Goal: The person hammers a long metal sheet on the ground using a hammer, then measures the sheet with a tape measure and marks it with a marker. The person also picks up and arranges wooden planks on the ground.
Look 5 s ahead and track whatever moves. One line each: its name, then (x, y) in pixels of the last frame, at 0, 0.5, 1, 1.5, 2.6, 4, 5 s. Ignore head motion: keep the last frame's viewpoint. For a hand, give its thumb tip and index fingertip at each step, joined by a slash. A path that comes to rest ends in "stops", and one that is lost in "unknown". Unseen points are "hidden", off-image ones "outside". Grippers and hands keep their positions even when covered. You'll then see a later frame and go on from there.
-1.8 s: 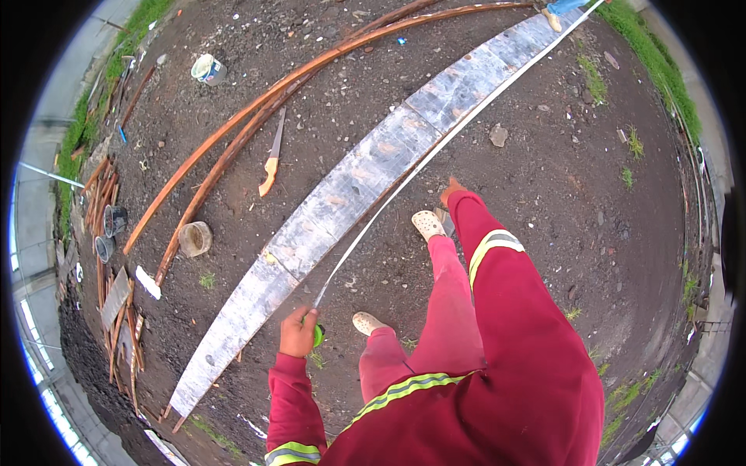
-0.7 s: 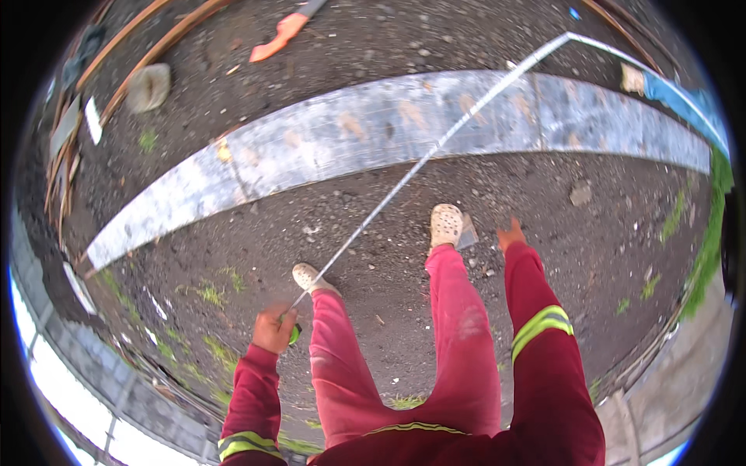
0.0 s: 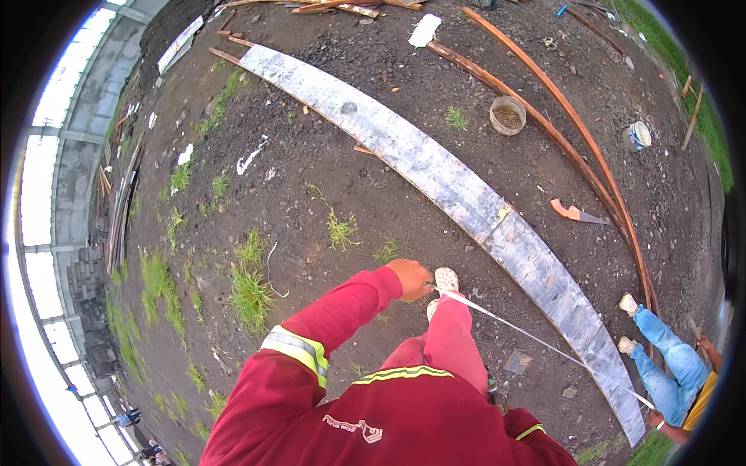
green tape measure: (428, 285) (354, 223) (280, 169) (265, 133) (226, 109) (240, 85) (269, 94)
left hand: (428, 290)/(422, 286) (351, 223)/(349, 222) (276, 170)/(280, 171) (262, 133)/(265, 136) (234, 104)/(235, 107) (248, 81)/(247, 83) (275, 91)/(274, 93)
right hand: (488, 409)/(492, 409) (451, 353)/(456, 361) (357, 312)/(360, 320) (316, 254)/(322, 253) (269, 176)/(275, 182) (285, 78)/(288, 80) (335, 75)/(339, 77)

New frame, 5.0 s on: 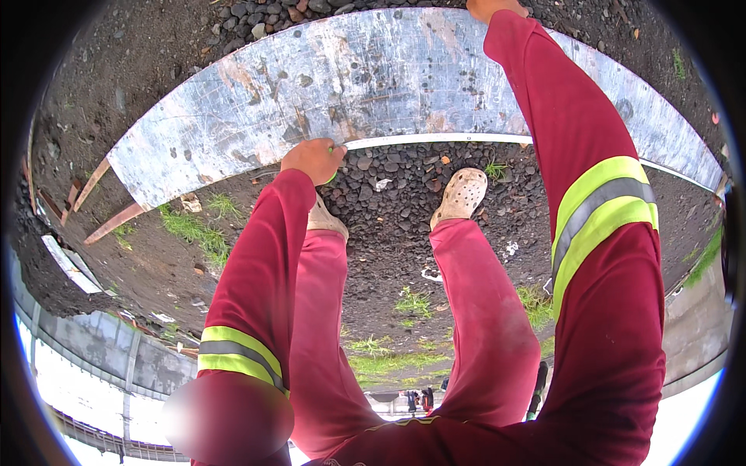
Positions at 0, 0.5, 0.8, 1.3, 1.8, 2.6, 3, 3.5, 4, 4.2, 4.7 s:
green tape measure: (331, 170) (326, 169) (325, 169) (325, 186) (320, 167) (325, 166) stops
small thin marker: hidden hidden (516, 114) (481, 204) (443, 280) (433, 246) (449, 156) (440, 129) stops
left hand: (341, 149)/(329, 150) (339, 146)/(325, 144) (338, 142)/(324, 143) (335, 167)/(329, 167) (333, 142)/(322, 145) (337, 140)/(328, 142) stops
right hand: outside outside (551, 113)/(557, 114) (451, 262)/(456, 258) (448, 289)/(460, 284) (439, 233)/(438, 230) (448, 158)/(450, 149) (443, 133)/(446, 132) stops

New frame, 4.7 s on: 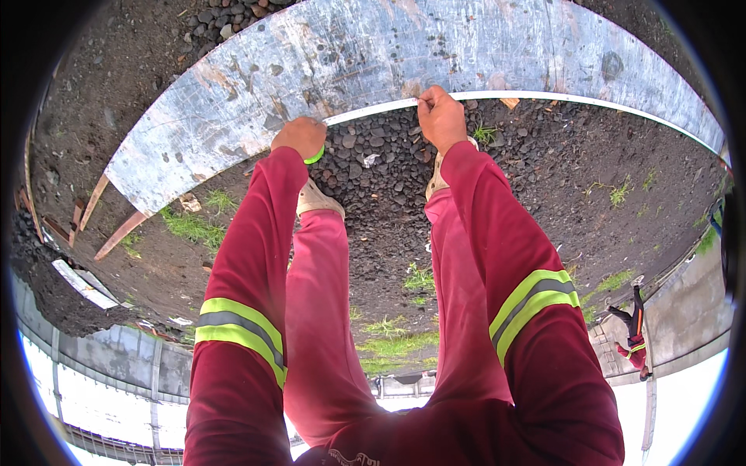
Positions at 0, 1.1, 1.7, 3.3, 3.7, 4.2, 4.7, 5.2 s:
green tape measure: (315, 153) (316, 153) (320, 167) (389, 273) (392, 272) (372, 293) (266, 372) (237, 390)
left hand: (321, 123)/(316, 128) (322, 124)/(317, 130) (331, 143)/(325, 148) (401, 255)/(394, 259) (404, 254)/(398, 258) (386, 276)/(380, 273) (276, 366)/(272, 355) (231, 386)/(233, 377)

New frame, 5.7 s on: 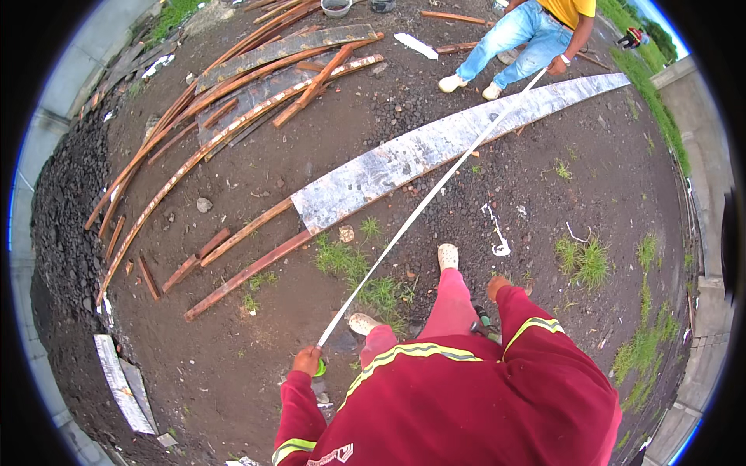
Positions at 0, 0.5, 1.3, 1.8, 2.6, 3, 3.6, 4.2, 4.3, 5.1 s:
green tape measure: (319, 367) (242, 372) (206, 323) (209, 315) (204, 344) (186, 351) (197, 340) (199, 332) stops
left hand: (318, 347)/(317, 352) (241, 356)/(243, 361) (209, 309)/(210, 312) (210, 302)/(213, 303) (206, 333)/(207, 337) (186, 340)/(189, 342) (194, 331)/(195, 334) (196, 322)/(197, 328) stops
right hand: (488, 297)/(489, 295) (442, 242)/(446, 232) (362, 311)/(365, 308) (326, 354)/(330, 351) (310, 346)/(310, 343) (286, 370)/(287, 368) (237, 362)/(238, 361) stops

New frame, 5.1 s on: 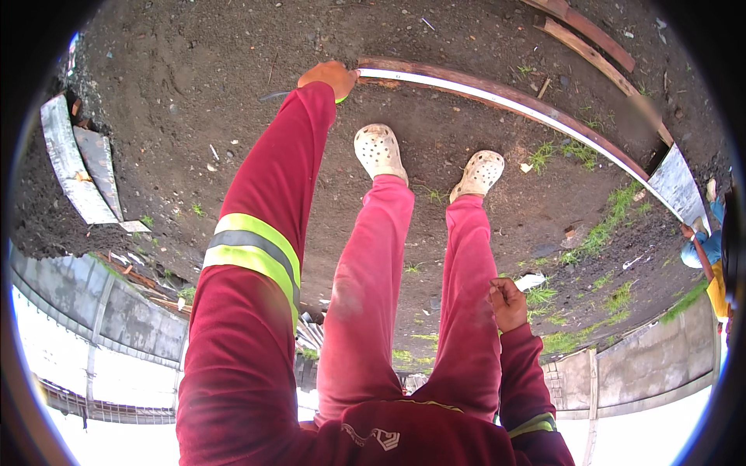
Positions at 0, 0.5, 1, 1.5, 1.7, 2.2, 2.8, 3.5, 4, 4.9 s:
green tape measure: (343, 94) (344, 95) (326, 96) (343, 98) (344, 97) (347, 97) (347, 97) (346, 96) (347, 97) (386, 217)
small thin marker: hidden hidden hidden hidden hidden (432, 92) (415, 74) (416, 75) (416, 74) hidden
left hand: (356, 70)/(338, 72) (354, 70)/(338, 75) (343, 70)/(331, 69) (354, 72)/(346, 74) (358, 73)/(350, 73) (357, 71)/(352, 72) (359, 70)/(352, 70) (360, 70)/(355, 72) (360, 71)/(354, 70) (388, 210)/(381, 215)
right hand: (493, 288)/(490, 286) (490, 286)/(488, 283) (472, 277)/(470, 270) (478, 231)/(475, 228) (461, 140)/(456, 137) (433, 94)/(434, 95) (417, 74)/(418, 73) (417, 76)/(418, 75) (417, 74)/(420, 74) (412, 83)/(417, 79)

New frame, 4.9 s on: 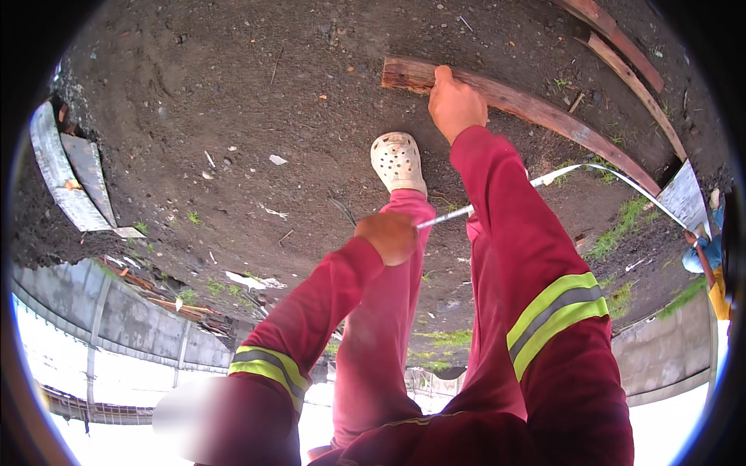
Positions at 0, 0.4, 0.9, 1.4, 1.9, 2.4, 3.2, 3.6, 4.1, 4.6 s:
green tape measure: (407, 236) (437, 304) (433, 297) (431, 296) (433, 295) (431, 300) (524, 373) (555, 354) (620, 352) (654, 360)
left hand: (409, 230)/(400, 233) (440, 297)/(430, 300) (434, 294)/(427, 296) (433, 289)/(424, 292) (432, 290)/(426, 291) (443, 281)/(435, 282) (527, 381)/(519, 366) (567, 358)/(563, 338) (635, 354)/(632, 340) (668, 362)/(669, 347)
right hand: (438, 88)/(443, 84) (448, 103)/(451, 104) (444, 69)/(449, 73) (415, 123)/(419, 117) (445, 74)/(449, 78) (507, 152)/(510, 152) (621, 380)/(617, 381) (523, 381)/(522, 382) (559, 367)/(556, 368) (568, 360)/(565, 361)

